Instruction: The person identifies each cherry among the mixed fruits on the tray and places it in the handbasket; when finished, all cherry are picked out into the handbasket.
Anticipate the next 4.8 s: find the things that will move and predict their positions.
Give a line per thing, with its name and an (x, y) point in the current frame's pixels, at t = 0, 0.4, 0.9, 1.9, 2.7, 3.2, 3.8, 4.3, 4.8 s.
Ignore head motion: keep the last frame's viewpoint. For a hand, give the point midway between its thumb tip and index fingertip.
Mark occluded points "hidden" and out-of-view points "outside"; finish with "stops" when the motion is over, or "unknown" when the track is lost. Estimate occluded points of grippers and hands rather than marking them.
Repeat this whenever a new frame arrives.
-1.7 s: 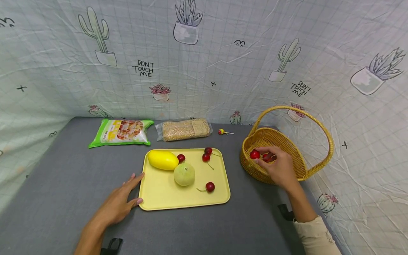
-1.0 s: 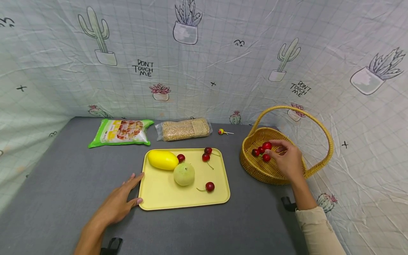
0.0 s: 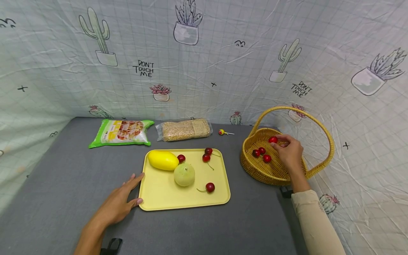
bright red cherry: (273, 140) (274, 141) (274, 146) (273, 151) stops
right hand: (273, 139) (274, 140) (275, 145) (274, 152) (277, 141) (273, 137) (261, 144) (246, 155) (233, 169)

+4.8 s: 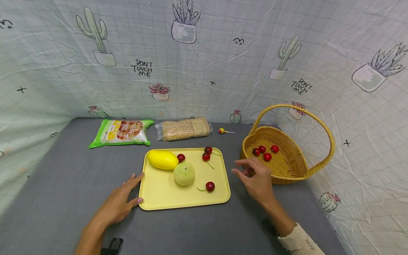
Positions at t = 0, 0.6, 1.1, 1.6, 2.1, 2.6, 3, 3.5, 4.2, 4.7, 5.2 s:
dark red cherry: (210, 186) (210, 186) (210, 186) (209, 190) (207, 191) (215, 181) (224, 174) (235, 166) (252, 155) (263, 149) (270, 146)
right hand: (233, 168) (220, 181) (213, 187) (209, 191) (205, 193) (214, 184) (223, 178) (234, 169) (253, 158) (263, 152) (270, 147)

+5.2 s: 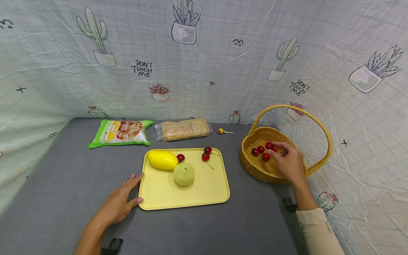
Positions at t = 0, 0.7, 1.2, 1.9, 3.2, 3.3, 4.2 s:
right hand: (269, 147) (270, 141) (269, 138) (269, 144) (270, 139) (270, 137) (250, 136)

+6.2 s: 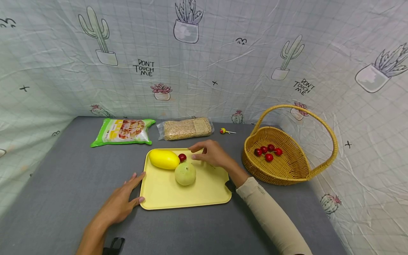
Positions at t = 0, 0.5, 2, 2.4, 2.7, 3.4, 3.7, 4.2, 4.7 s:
dark red cherry: (182, 157) (182, 157) (184, 153) (188, 151) (193, 149) (210, 146) (217, 145) (231, 144) (245, 144)
right hand: (189, 154) (183, 155) (183, 153) (188, 149) (192, 148) (209, 146) (217, 145) (231, 144) (246, 144)

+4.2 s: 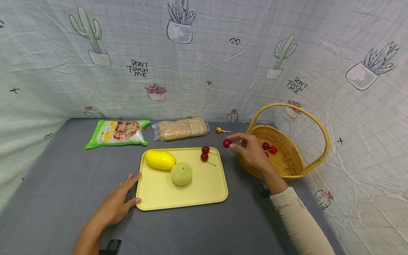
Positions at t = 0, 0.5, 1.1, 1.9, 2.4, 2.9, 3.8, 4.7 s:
dark red cherry: (227, 143) (241, 143) (252, 145) (257, 149) (256, 152) (256, 155) stops
right hand: (227, 143) (242, 143) (253, 145) (258, 150) (257, 153) (257, 154) (250, 147) (224, 152)

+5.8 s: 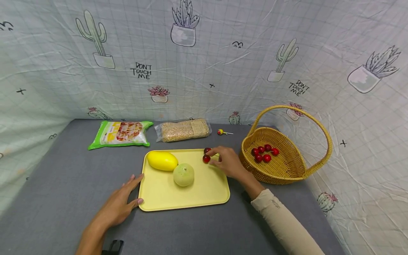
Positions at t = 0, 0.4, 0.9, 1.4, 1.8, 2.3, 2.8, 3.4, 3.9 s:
red cherry: (206, 159) (203, 159) (200, 158) (201, 161) (206, 159) (214, 155) (224, 150) (239, 149) (250, 148)
right hand: (206, 159) (203, 160) (199, 160) (200, 162) (205, 161) (212, 156) (223, 152) (238, 151) (249, 150)

